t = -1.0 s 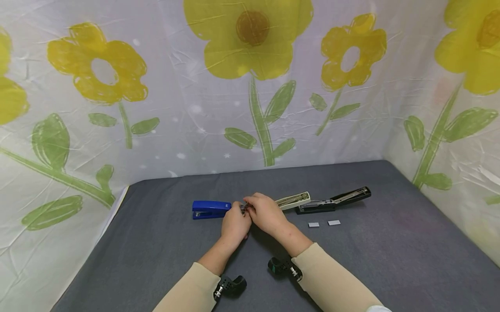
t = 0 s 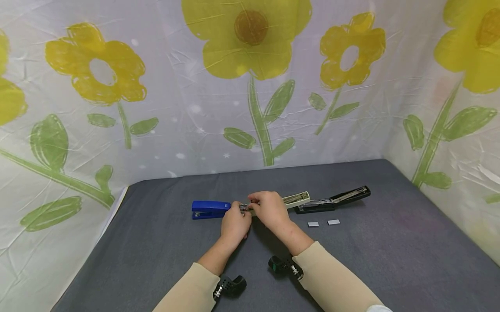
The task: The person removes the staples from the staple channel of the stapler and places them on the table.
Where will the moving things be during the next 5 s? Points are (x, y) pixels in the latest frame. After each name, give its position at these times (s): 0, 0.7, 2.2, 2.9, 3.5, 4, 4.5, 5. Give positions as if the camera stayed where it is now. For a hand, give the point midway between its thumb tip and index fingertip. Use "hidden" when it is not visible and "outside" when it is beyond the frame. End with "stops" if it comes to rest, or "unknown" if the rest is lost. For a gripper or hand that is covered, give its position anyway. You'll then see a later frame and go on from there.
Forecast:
blue stapler: (212, 209) (212, 209) (212, 209) (203, 209) (198, 208) (200, 207) (207, 210) (211, 211)
silver staple strip: (245, 206) (252, 213) (247, 229) stops
left hand: (241, 210) (241, 210) (212, 189) (194, 211) (195, 216) (194, 217) (188, 215) (184, 215)
right hand: (244, 201) (250, 210) (244, 227) (207, 207) (200, 207) (200, 203) (203, 188) (223, 190)

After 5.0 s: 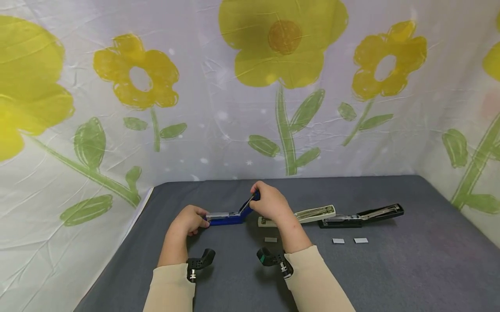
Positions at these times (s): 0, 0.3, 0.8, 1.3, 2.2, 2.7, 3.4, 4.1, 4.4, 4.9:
blue stapler: (233, 218) (232, 218) (232, 218) (225, 219) (223, 219) (222, 219) (222, 218) (220, 219) (220, 219) (225, 219)
right hand: (246, 197) (251, 205) (248, 205) (225, 212) (220, 211) (220, 211) (222, 211) (216, 210) (216, 209) (221, 211)

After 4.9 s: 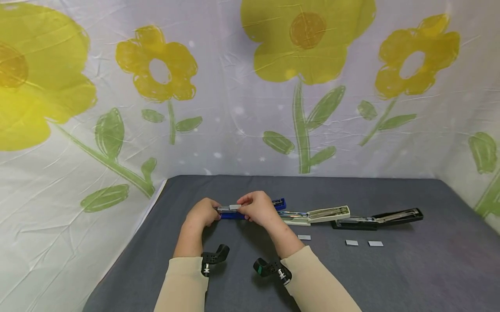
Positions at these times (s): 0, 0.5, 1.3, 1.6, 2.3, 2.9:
blue stapler: (236, 214) (239, 214) (233, 215) (232, 215) (258, 209) (262, 210)
silver staple strip: (234, 206) (240, 229) hidden hidden hidden hidden
right hand: (234, 206) (240, 228) (224, 211) (223, 210) (221, 205) (217, 203)

